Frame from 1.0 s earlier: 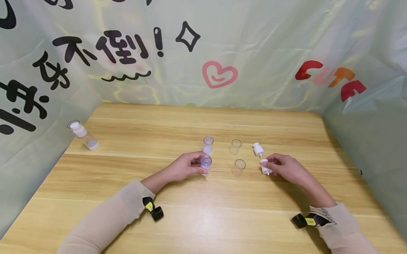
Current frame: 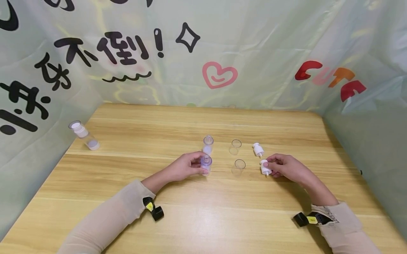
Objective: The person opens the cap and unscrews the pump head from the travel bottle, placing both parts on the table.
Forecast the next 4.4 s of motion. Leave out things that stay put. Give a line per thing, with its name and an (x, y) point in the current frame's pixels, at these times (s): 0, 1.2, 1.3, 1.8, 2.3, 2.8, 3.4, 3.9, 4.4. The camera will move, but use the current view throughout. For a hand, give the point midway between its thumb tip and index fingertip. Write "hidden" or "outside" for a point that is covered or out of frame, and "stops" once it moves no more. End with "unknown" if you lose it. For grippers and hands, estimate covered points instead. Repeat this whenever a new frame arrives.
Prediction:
left hand: (212, 168) (211, 167) (210, 167) (206, 165) (199, 163) (189, 157) (173, 148) (154, 144) (129, 140)
right hand: (269, 165) (270, 165) (270, 165) (270, 165) (270, 165) (271, 163) (271, 153) (263, 145) (252, 140)

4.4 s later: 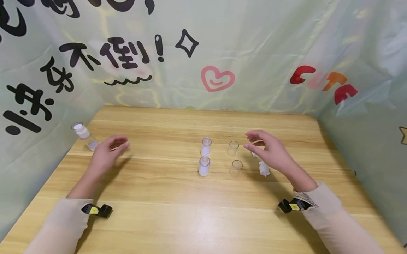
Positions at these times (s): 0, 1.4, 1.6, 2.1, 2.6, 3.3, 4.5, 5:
clear travel bottle with white pump: (88, 140) (88, 140) (88, 140) (87, 139) (90, 140) (95, 144) (118, 154) (127, 158)
clear plastic cap: (79, 129) (79, 129) (79, 129) (79, 129) (81, 130) (87, 134) (112, 145) (121, 148)
left hand: (129, 141) (80, 139) (80, 137) (94, 138) (98, 142) (103, 147) (126, 157) (135, 161)
right hand: (249, 141) (219, 130) (214, 130) (206, 131) (195, 133) (180, 140) (159, 150) (156, 154)

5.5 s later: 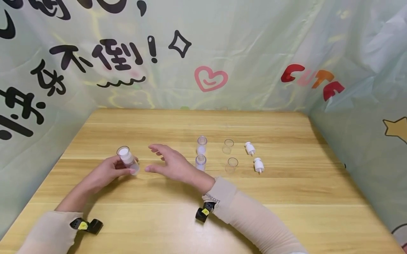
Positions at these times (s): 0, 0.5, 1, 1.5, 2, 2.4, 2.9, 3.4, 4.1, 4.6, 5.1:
clear travel bottle with white pump: (130, 162) (136, 165) (141, 166) (147, 169) (152, 172) (157, 175) (164, 179) (171, 182) (185, 185) (196, 187) (201, 189)
clear plastic cap: (125, 153) (132, 156) (137, 158) (143, 160) (149, 165) (154, 168) (162, 172) (170, 174) (184, 176) (195, 179) (202, 180)
left hand: (138, 166) (144, 169) (148, 171) (154, 175) (160, 178) (165, 182) (172, 185) (178, 190) (191, 193) (201, 195) (207, 196)
right hand: (149, 158) (145, 159) (140, 162) (143, 163) (150, 168) (156, 171) (163, 175) (171, 179) (186, 182) (197, 184) (202, 185)

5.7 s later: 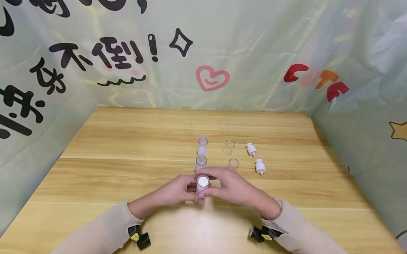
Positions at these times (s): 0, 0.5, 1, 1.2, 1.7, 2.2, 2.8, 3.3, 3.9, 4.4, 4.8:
clear plastic cap: (203, 182) (203, 182) (202, 183) (203, 183) (214, 169) (220, 162) (228, 163) (234, 167) (236, 175) (239, 182) (238, 186)
right hand: (199, 187) (199, 187) (199, 188) (200, 188) (209, 174) (217, 166) (225, 164) (233, 167) (234, 178) (238, 185) (238, 189)

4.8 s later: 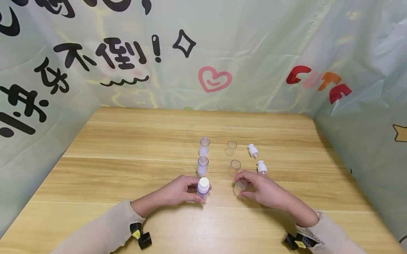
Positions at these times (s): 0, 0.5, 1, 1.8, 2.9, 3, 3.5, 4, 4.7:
right hand: (240, 191) (240, 191) (236, 183) (217, 176) (201, 186) (200, 187) (200, 189) (201, 189) (206, 187)

